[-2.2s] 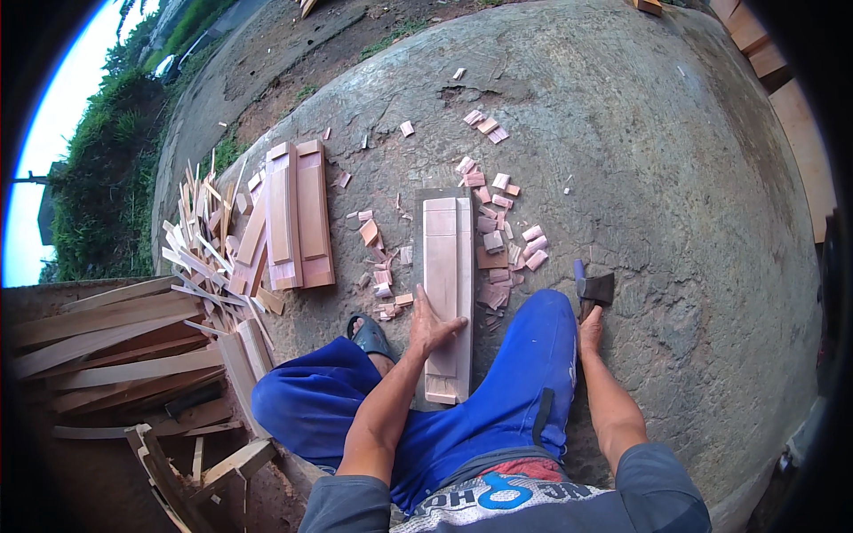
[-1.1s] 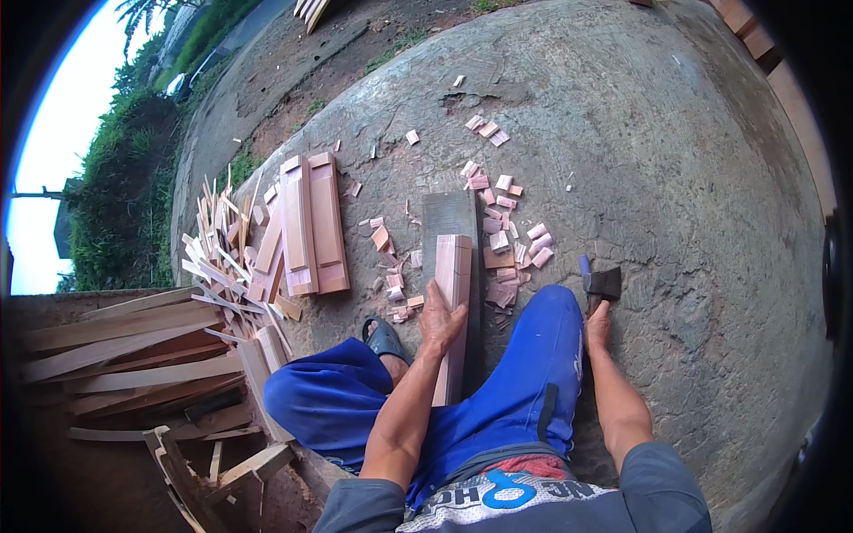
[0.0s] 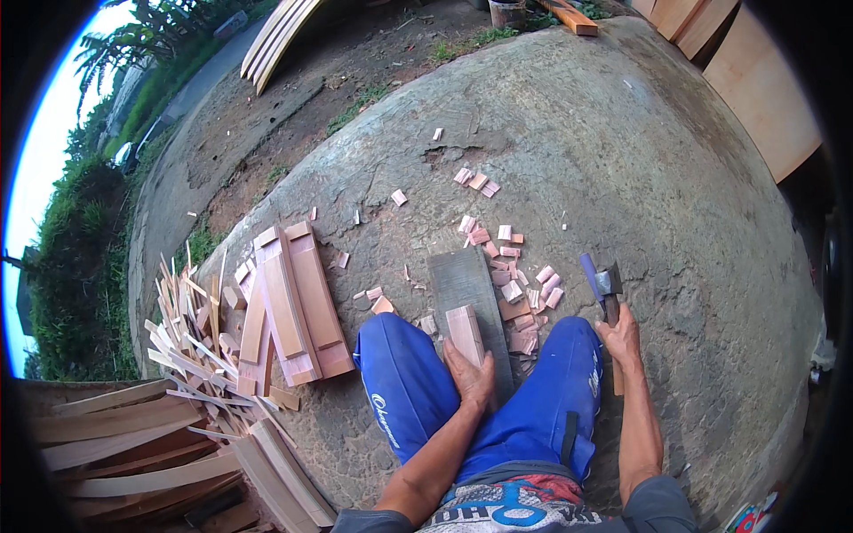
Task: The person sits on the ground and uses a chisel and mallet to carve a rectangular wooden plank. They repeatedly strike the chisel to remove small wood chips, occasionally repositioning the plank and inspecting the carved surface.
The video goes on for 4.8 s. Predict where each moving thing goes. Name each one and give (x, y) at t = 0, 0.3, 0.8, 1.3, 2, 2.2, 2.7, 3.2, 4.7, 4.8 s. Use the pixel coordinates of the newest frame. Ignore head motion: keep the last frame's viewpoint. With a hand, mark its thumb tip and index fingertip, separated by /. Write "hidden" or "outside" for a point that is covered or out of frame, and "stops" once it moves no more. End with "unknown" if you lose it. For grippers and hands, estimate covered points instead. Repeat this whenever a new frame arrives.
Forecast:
notched pinkish wooden plank: (469, 353) (476, 390) stops
blue-handled chisel: (593, 281) (503, 281) (503, 298) (482, 289) (448, 295) (456, 302) (485, 286) (472, 288) (466, 296) (468, 295)
wooden-handled hatchet: (612, 308) (535, 312) (537, 332) (574, 383) (574, 370) (580, 369) (576, 372) (573, 370) (749, 354) (764, 351)
left hand: (486, 353)/(444, 339) (492, 310)/(481, 290) (514, 294)/(516, 276) (518, 282)/(501, 299) (472, 279)/(467, 292) (481, 286)/(473, 292) (516, 276)/(493, 297) (503, 275)/(480, 302) (490, 285)/(469, 308) (491, 285)/(472, 307)
right hand: (598, 325)/(611, 314) (520, 333)/(534, 306) (508, 351)/(528, 324) (547, 396)/(559, 371) (550, 384)/(559, 362) (557, 381)/(566, 359) (550, 387)/(561, 361) (548, 385)/(559, 360) (561, 362)/(629, 311) (555, 357)/(612, 313)

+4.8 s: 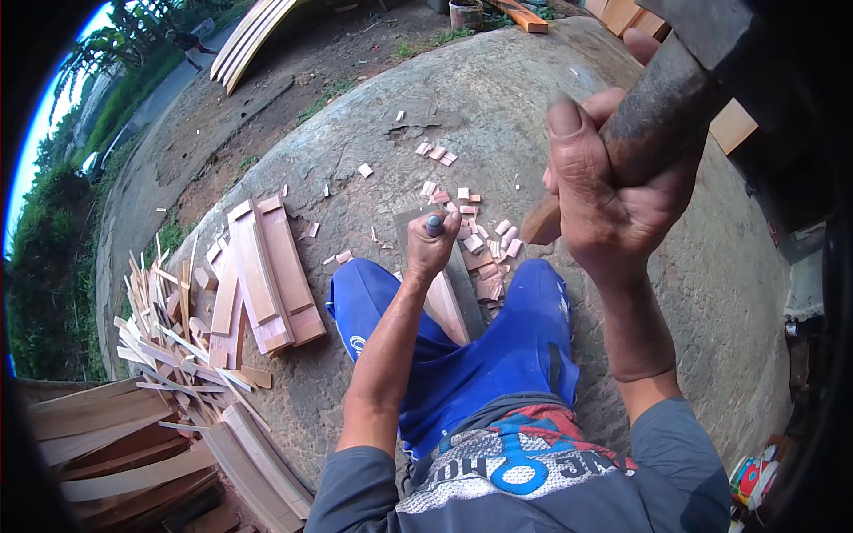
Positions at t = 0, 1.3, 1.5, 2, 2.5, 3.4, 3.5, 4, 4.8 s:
blue-handled chisel: (435, 227) (425, 225) (423, 225) (443, 210) (441, 214) (441, 218) (441, 218) (441, 220) hidden
wooden-handled hatchet: (660, 107) (461, 250) (489, 245) (522, 266) (518, 267) (468, 215) (471, 232) (514, 257) (485, 231)
left hand: (454, 215)/(439, 238) (464, 247)/(462, 231) (453, 212)/(448, 226) (468, 193)/(454, 221) (468, 199)/(453, 223) (457, 221)/(460, 206) (460, 230)/(466, 213) (464, 207)/(448, 228) (476, 218)/(471, 220)
right hand: (512, 168)/(535, 101) (492, 279)/(481, 243) (495, 278)/(498, 234) (510, 292)/(514, 248) (507, 291)/(512, 248) (498, 250)/(487, 205) (500, 266)/(489, 226) (513, 284)/(515, 244) (504, 254)/(484, 214)

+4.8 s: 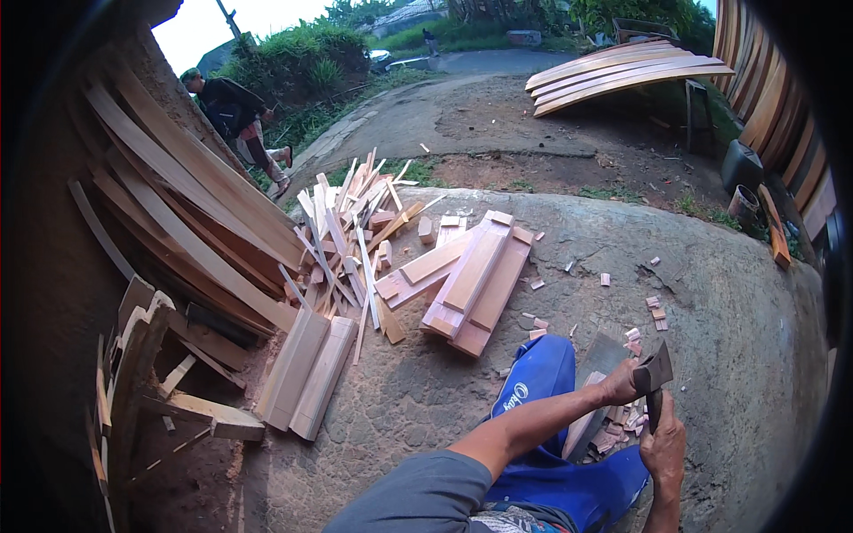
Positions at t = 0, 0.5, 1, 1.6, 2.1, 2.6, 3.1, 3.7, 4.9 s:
blue-handled chisel: hidden hidden hidden hidden (601, 408) (638, 355) (632, 360) (618, 355) (622, 373)
wooden-handled hatchet: (654, 396) (638, 386) (638, 392) (650, 377) (647, 408) (665, 426) (668, 408) (676, 348) (646, 395)
left hand: (652, 382)/(648, 381) (639, 381)/(633, 377) (631, 378)/(635, 372) (632, 383)/(634, 378) (630, 401)/(623, 397) (656, 363)/(634, 368) (650, 366)/(644, 366) (640, 370)/(642, 364) (640, 384)/(636, 383)
right hand: (650, 421)/(664, 385) (644, 422)/(657, 388) (639, 424)/(654, 396) (648, 413)/(671, 379) (637, 437)/(657, 411) (649, 443)/(672, 421) (652, 432)/(677, 403) (658, 392)/(685, 359) (639, 428)/(656, 402)

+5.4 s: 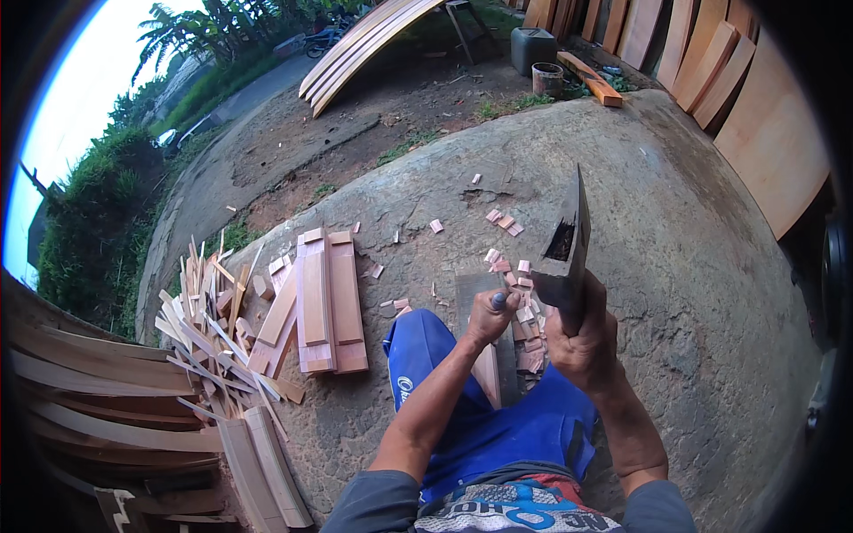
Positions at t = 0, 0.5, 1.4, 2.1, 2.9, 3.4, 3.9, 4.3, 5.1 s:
notched pinkish wooden plank: (486, 370) (486, 370) (486, 370) (486, 370) (484, 368) (484, 362) (467, 370) (479, 371) (488, 360)
blue-handled chisel: (498, 301) (494, 322) hidden (528, 296) (541, 369) (550, 367) (553, 368) (553, 366) (465, 297)
wooden-handled hatchet: (570, 286) (547, 335) (508, 325) (563, 323) (560, 367) (569, 365) (569, 367) (571, 365) (534, 322)
left hand: (515, 298)/(512, 302) (517, 314)/(498, 327) (504, 311)/(502, 303) (533, 259)/(528, 289) (484, 377)/(459, 360) (507, 369)/(458, 345) (471, 363)/(435, 338) (487, 378)/(450, 354) (488, 289)/(470, 276)
right hand: (549, 319)/(561, 273) (542, 363)/(551, 327) (533, 349)/(526, 310) (552, 345)/(568, 312) (566, 388)/(572, 374) (571, 387)/(579, 373) (573, 389)/(580, 373) (575, 387)/(583, 373) (517, 341)/(524, 314)

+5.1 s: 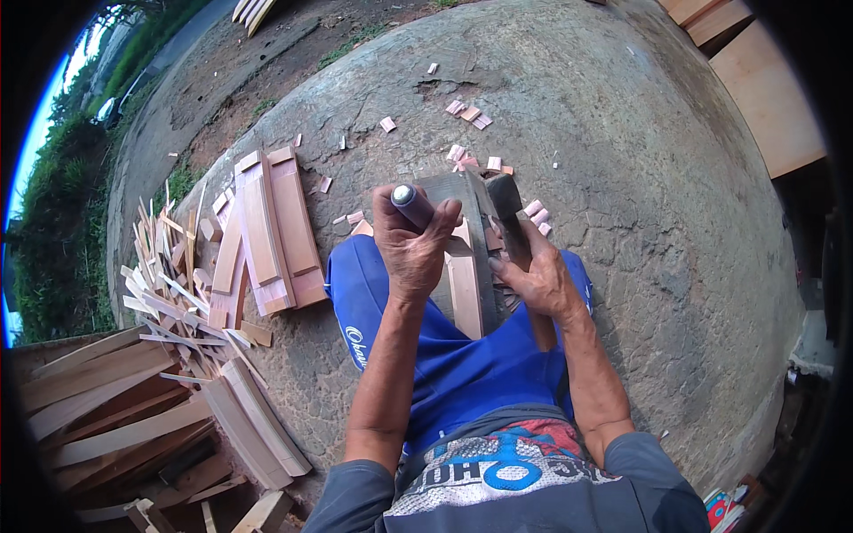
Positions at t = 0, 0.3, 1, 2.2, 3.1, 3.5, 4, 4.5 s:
blue-handled chisel: (421, 216) (415, 205) (444, 213) (445, 216) (445, 221) (422, 212) (425, 207) (441, 217)
wooden-handled hatchet: (514, 240) (530, 273) (515, 275) (474, 220) (473, 224) (539, 251) (505, 243) (463, 211)
left hand: (451, 204)/(426, 188) (441, 192)/(438, 210) (471, 198)/(461, 222) (471, 210)/(468, 213) (471, 215)/(468, 213) (437, 193)/(433, 222) (447, 190)/(443, 216) (468, 207)/(469, 196)
right hand: (494, 265)/(502, 229) (509, 306)/(516, 276) (500, 309)/(504, 264) (487, 246)/(474, 188) (508, 254)/(490, 215) (515, 277)/(526, 242) (502, 271)/(503, 229) (499, 248)/(475, 195)

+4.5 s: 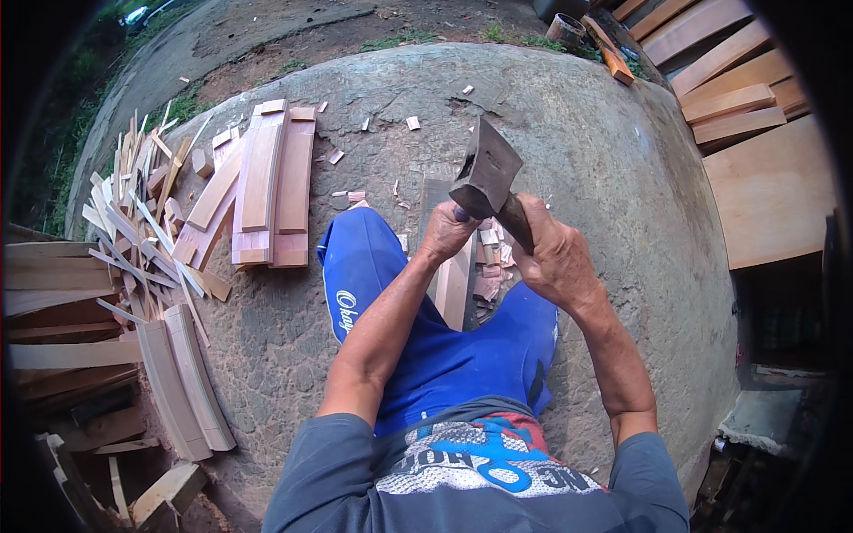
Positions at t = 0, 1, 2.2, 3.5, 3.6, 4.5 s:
notched pinkish wooden plank: (453, 280) (453, 280) (446, 280) (425, 273) (425, 274) (449, 269)
blue-handled chisel: (460, 215) (456, 213) (527, 278) (527, 296) (525, 292) (450, 281)
wooden-handled hatchet: (507, 208) (529, 250) (551, 292) (547, 309) (546, 306) (539, 292)
left hand: (488, 213)/(490, 205) (481, 204)/(468, 223) (453, 271)/(444, 273) (458, 288)/(414, 245) (457, 278)/(412, 244) (470, 276)/(479, 260)
right hand: (524, 248)/(523, 197) (517, 274)/(527, 237) (539, 308)/(550, 291) (538, 322)/(549, 312) (537, 318)/(547, 307) (518, 306)/(527, 290)

